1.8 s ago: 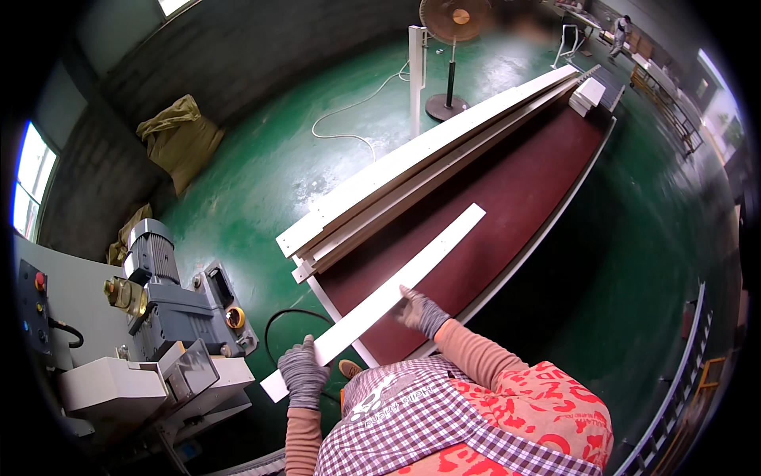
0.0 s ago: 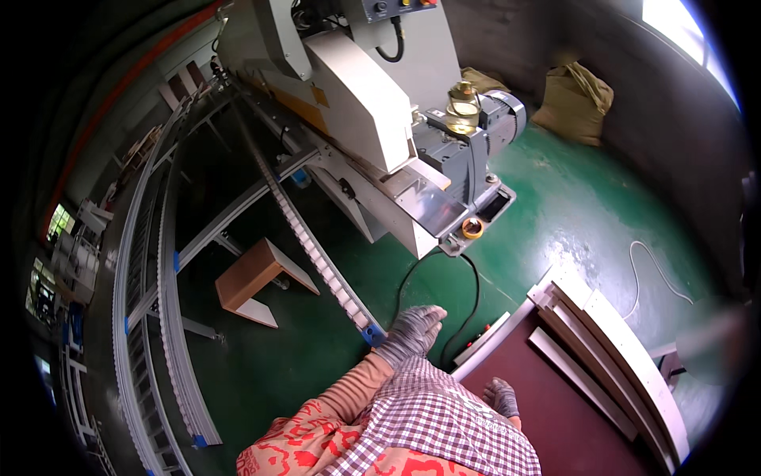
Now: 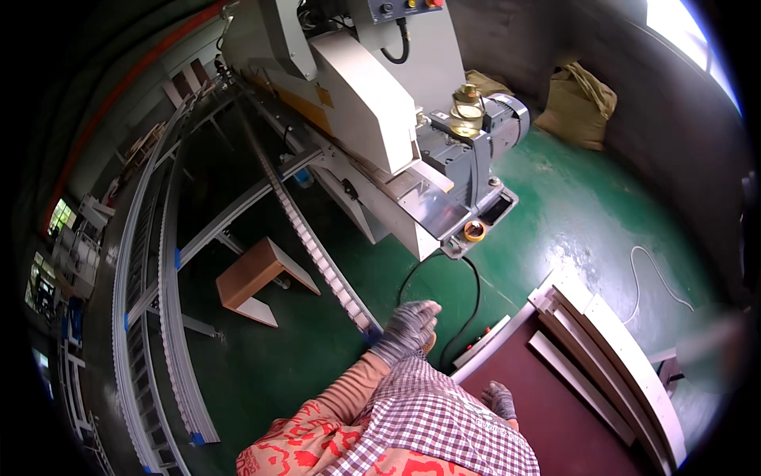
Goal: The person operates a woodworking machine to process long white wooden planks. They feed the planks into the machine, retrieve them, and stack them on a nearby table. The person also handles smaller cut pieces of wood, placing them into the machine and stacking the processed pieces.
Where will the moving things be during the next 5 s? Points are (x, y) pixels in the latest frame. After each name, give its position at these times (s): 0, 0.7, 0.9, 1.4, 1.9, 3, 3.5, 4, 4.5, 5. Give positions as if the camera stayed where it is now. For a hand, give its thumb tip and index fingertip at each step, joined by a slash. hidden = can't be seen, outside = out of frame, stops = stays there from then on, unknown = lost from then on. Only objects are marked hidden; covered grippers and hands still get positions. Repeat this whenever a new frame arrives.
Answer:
long white plank: hidden hidden hidden hidden (417, 180) (481, 226) (539, 273) (563, 362) (588, 393) (594, 398)
left hand: (434, 320)/(437, 308) (397, 301)/(395, 296) (397, 301)/(395, 297) (398, 301)/(394, 297) (398, 301)/(394, 298) (380, 300)/(381, 289) (463, 263)/(496, 225) (511, 342)/(532, 321) (514, 357)/(535, 338) (519, 357)/(531, 340)
right hand: (492, 383)/(491, 381) (490, 381)/(490, 378) (487, 382)/(486, 379) (484, 383)/(483, 380) (485, 356)/(484, 353) (516, 252)/(506, 252) (605, 352)/(593, 346) (570, 382)/(553, 389) (577, 404)/(571, 407) (509, 422)/(504, 420)

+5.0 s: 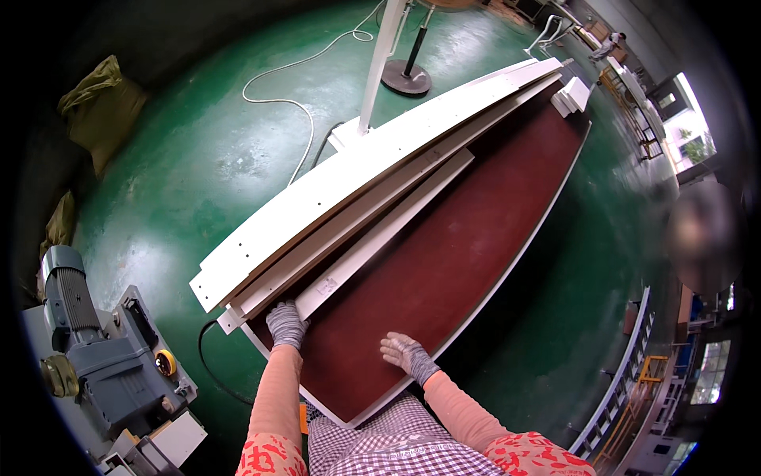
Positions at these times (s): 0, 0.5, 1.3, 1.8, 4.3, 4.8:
long white plank: (386, 232) (366, 239) (355, 241) stops
long white plank: hidden hidden hidden hidden (146, 420) (169, 384)
left hand: (309, 323)/(289, 304) (290, 325)/(253, 317) (296, 355)/(270, 346) (299, 382)/(288, 372) (166, 429)/(135, 412) (202, 396)/(167, 373)
right hand: (392, 339)/(389, 335) (396, 350)/(393, 346) (387, 353)/(382, 352) (412, 352)/(406, 347) unknown

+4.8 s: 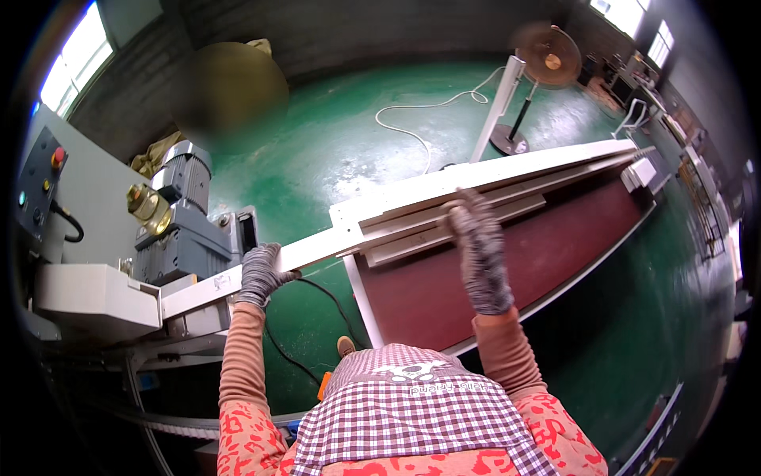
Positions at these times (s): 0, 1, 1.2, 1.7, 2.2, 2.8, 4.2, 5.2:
long white plank: (264, 268) (414, 302) (432, 295) (443, 266) (462, 247) stops
left hand: (299, 278)/(279, 250) (385, 326)/(380, 291) (382, 330)/(374, 296) (375, 309)/(364, 282) (372, 308)/(364, 287) (315, 324)/(304, 312) (226, 301)/(212, 289) (223, 306)/(203, 292)
right hand: (465, 217)/(459, 205) (440, 285)/(433, 286) (447, 280)/(440, 283) (443, 279)/(441, 282) (463, 339)/(458, 342) (449, 317)/(448, 319) stops

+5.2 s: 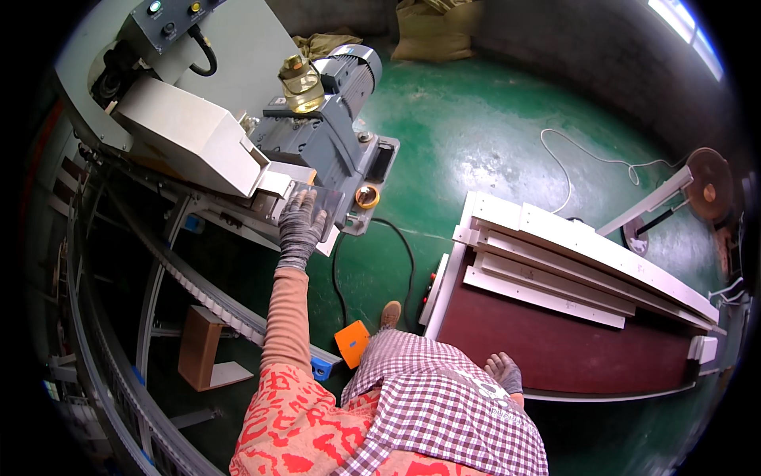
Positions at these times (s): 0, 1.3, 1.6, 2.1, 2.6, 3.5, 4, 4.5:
long white plank: (275, 183) (373, 210) (438, 230) (509, 283) (525, 304) (550, 305) stops
left hand: (322, 214)/(311, 190) (442, 256)/(435, 220) (409, 248)/(424, 204) (462, 292)/(468, 259) (417, 304)/(419, 267) (443, 291)/(449, 271) (403, 313)/(406, 292) (459, 305)/(473, 280)
right hand: (504, 354)/(501, 352) (469, 235)/(450, 235) (564, 266)/(550, 266) (521, 286)/(512, 286) (525, 302)/(513, 310) (495, 389)/(486, 385) (516, 342)/(511, 342) (543, 313)/(542, 325)

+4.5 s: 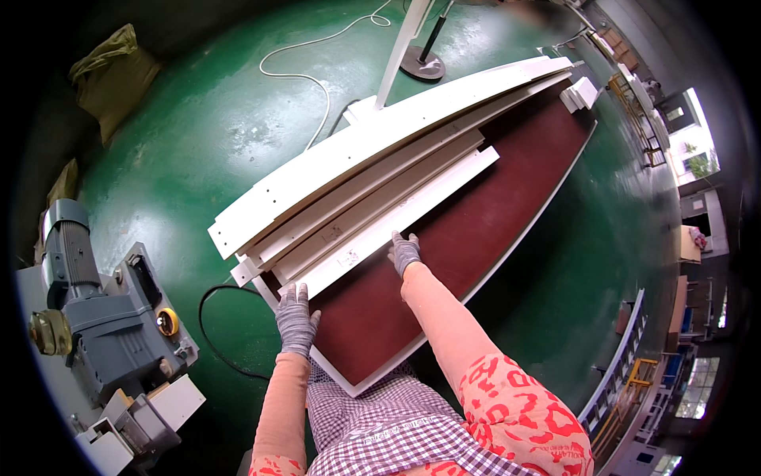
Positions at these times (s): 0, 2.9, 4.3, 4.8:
long white plank with drilled holes: hidden (200, 329) (381, 186) (381, 186)
left hand: (317, 316)/(301, 286) (179, 402)/(130, 370) (274, 304)/(252, 285) (311, 376)/(298, 365)
right hand: (394, 231)/(407, 235) (291, 251)/(284, 258) (374, 306)/(370, 305) (367, 301)/(361, 303)

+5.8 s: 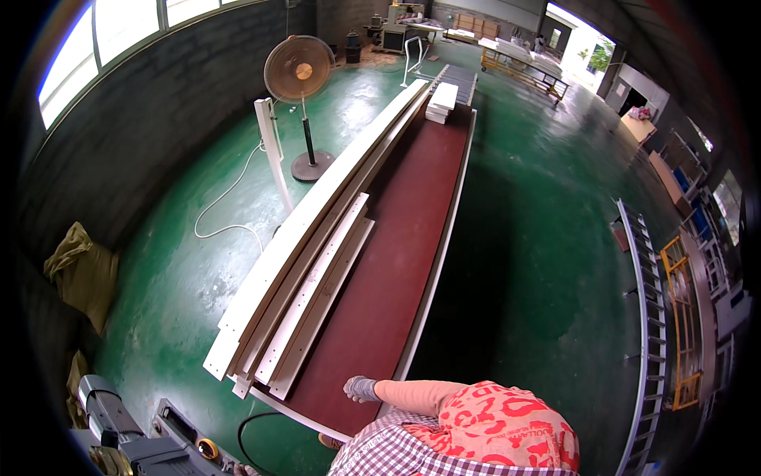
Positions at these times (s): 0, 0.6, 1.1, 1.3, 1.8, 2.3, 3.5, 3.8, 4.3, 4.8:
short white wood piece: hidden hidden hidden hidden hidden outside (254, 447) (285, 411) (330, 395) (264, 440)
left hand: (247, 461)/(236, 461) outside outside outside outside outside (236, 425)/(227, 425) (349, 408)/(339, 405) (333, 431)/(329, 429) (294, 472)/(284, 456)
right hand: (344, 388)/(345, 391) (348, 408)/(351, 409) (345, 403)/(346, 407) (350, 405)/(351, 408) (358, 387)/(359, 388) (354, 393)/(356, 393) (303, 394)/(305, 404) (301, 388)/(299, 403) (336, 391)/(338, 382) (310, 406)/(301, 410)

